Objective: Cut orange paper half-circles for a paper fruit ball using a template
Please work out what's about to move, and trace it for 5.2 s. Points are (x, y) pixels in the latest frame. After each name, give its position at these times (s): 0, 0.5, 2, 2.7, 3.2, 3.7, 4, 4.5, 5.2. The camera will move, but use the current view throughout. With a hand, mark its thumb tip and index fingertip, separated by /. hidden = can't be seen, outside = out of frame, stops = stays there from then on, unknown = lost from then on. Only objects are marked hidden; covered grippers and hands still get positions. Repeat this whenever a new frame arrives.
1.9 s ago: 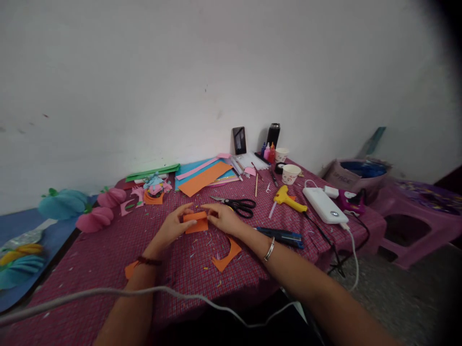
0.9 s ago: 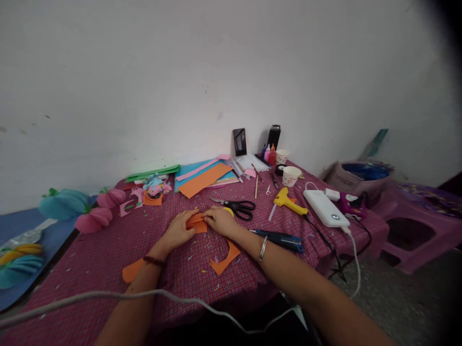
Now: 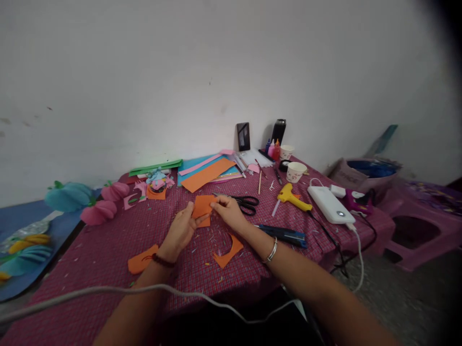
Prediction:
stack of orange paper rectangles: (204, 206) (202, 205) (193, 203) (193, 200) (206, 212) (207, 209) (204, 208) (208, 211) (209, 209)
left hand: (195, 201)/(204, 204) (193, 203)/(199, 204) (189, 201)/(186, 208) (188, 199)/(188, 205) (196, 208)/(193, 207) (201, 207)/(200, 212) (201, 207)/(200, 211) (201, 209)/(201, 215) (206, 213)/(202, 221)
right hand: (210, 203)/(214, 209) (212, 201)/(218, 205) (207, 214)/(208, 216) (208, 212)/(208, 213) (213, 203)/(215, 207) (219, 194)/(215, 204) (210, 205)/(212, 208) stops

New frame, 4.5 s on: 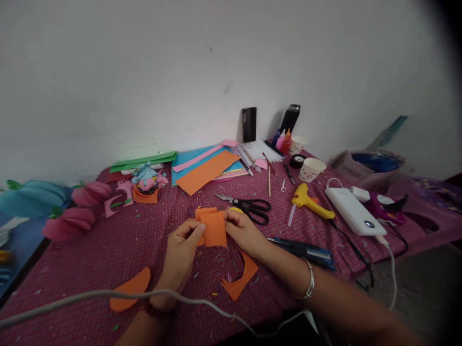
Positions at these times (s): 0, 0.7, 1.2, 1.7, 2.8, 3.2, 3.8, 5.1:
stack of orange paper rectangles: (213, 228) (215, 226) (215, 223) (220, 217) (221, 218) (220, 230) (220, 238) (263, 189)
yellow half-circle template: (236, 210) (236, 210) hidden hidden hidden hidden hidden (220, 182)
left hand: (205, 225)/(205, 232) (212, 232)/(207, 244) (199, 221)/(205, 226) (210, 229)/(213, 239) (213, 230)/(214, 235) (211, 234)/(211, 242) (213, 232)/(213, 241) (220, 184)/(224, 184)
right hand: (216, 221)/(220, 227) (218, 222)/(215, 222) (220, 217)/(218, 216) (224, 212)/(222, 213) (225, 211)/(229, 202) (225, 213)/(221, 217) (219, 221)/(220, 227) (265, 184)/(266, 187)

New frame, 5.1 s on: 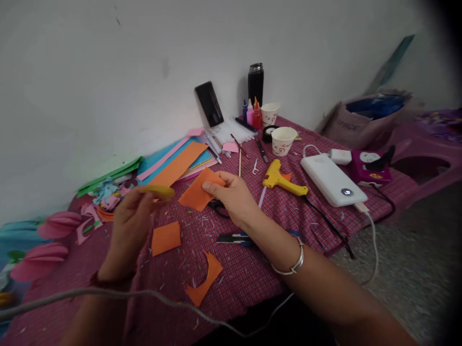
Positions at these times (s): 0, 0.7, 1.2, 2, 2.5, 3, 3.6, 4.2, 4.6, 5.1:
stack of orange paper rectangles: (201, 190) (185, 220) (181, 230) (177, 240) (181, 240) (181, 242) (183, 243) (183, 245) (183, 246) (189, 250)
yellow half-circle template: (157, 192) (182, 239) (177, 241) (175, 253) (180, 250) (179, 250) (182, 249) (182, 250) (185, 250) (187, 249)
left hand: (157, 193)/(166, 191) (174, 240)/(180, 242) (175, 240)/(180, 245) (175, 242)/(176, 248) (178, 244)/(182, 248) (179, 243)/(184, 235) (180, 244)/(185, 236) (181, 243)/(186, 235) (183, 244)/(187, 233) (184, 246)/(187, 238)
right hand: (201, 184)/(207, 185) (180, 227)/(188, 228) (182, 224)/(181, 226) (176, 237)/(182, 243) (181, 233)/(187, 237) (182, 232)/(188, 236) (186, 231)/(189, 235) (187, 231)/(190, 235) (188, 230)/(191, 235) (187, 232)/(186, 222)

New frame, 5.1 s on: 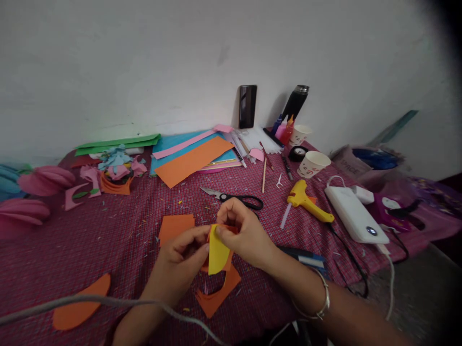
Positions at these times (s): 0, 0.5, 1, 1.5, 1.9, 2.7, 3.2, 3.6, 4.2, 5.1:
stack of orange paper rectangles: (221, 252) (228, 239) (226, 236) (228, 234) (225, 233) (226, 233) (225, 233) (226, 234) (227, 233) (221, 246)
yellow half-circle template: (218, 250) (224, 235) (222, 233) (222, 231) (222, 230) (223, 231) (223, 230) (224, 230) (223, 230) (213, 250)
left hand: (214, 245)/(218, 237) (208, 244)/(211, 247) (211, 241)/(219, 234) (220, 246)/(214, 248) (225, 249)/(216, 242) (213, 250)/(223, 250) (212, 249)/(220, 248) (212, 251)/(220, 250) (216, 246)/(206, 227) (217, 247)/(210, 262)
right hand: (219, 230)/(221, 220) (225, 217)/(231, 211) (226, 220)/(230, 213) (228, 220)/(229, 215) (226, 213)/(232, 209) (224, 214)/(231, 210) (225, 214)/(232, 210) (224, 213)/(232, 211) (228, 214)/(235, 211) (219, 243)/(217, 241)

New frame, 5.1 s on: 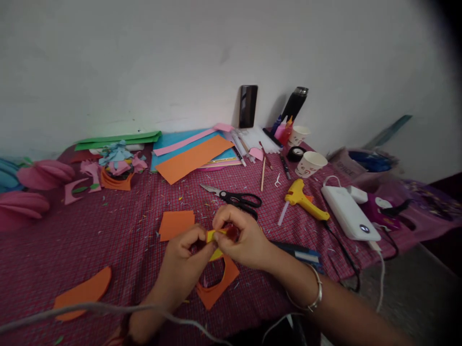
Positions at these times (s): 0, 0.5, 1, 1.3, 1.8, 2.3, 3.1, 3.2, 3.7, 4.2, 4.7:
stack of orange paper rectangles: (222, 238) (214, 231) (213, 231) (187, 218) (181, 220) (190, 224) (187, 222) (188, 221) (186, 225) stops
yellow half-circle template: (214, 242) (207, 234) (206, 234) (181, 220) (176, 225) (187, 229) stops
left hand: (218, 239)/(210, 254) (208, 231)/(205, 231) (212, 231)/(202, 247) (189, 218)/(176, 236) (185, 225)/(183, 248) (194, 229)/(193, 251) (195, 227)/(188, 252) (198, 227)/(191, 253) (193, 238)/(189, 241) (196, 231)/(193, 243) (196, 229)/(194, 247)
right hand: (220, 236)/(219, 234) (208, 232)/(213, 232) (212, 219)/(210, 228) (209, 227)/(207, 216) (206, 219)/(202, 238) (197, 239)/(204, 248) (207, 231)/(211, 225) (206, 232)/(211, 227) (203, 225)/(210, 237) (202, 227)/(212, 235) (215, 211)/(210, 216)

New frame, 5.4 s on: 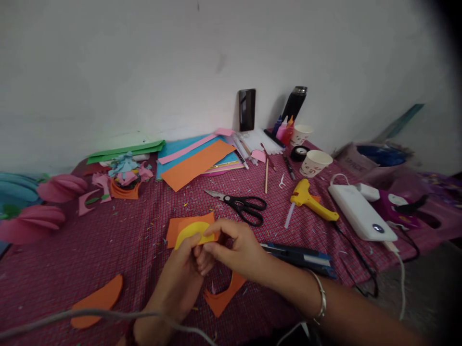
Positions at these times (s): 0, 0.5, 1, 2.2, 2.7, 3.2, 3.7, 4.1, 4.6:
yellow half-circle template: (193, 234) (190, 236) (199, 233) (204, 234) (206, 233) (205, 236) (198, 233) (197, 233) (197, 239)
left hand: (205, 236)/(196, 255) (195, 235)/(195, 253) (208, 240)/(210, 240) (206, 238)/(208, 239) (208, 239)/(209, 242) (208, 239)/(205, 243) (201, 237)/(189, 257) (199, 237)/(188, 252) (202, 244)/(198, 253)
right hand: (205, 246)/(201, 239) (206, 239)/(208, 220) (206, 239)/(211, 245) (213, 233)/(221, 237) (214, 232)/(223, 236) (212, 232)/(221, 236) (216, 218)/(213, 236) (202, 257)/(198, 231) (205, 244)/(204, 240)

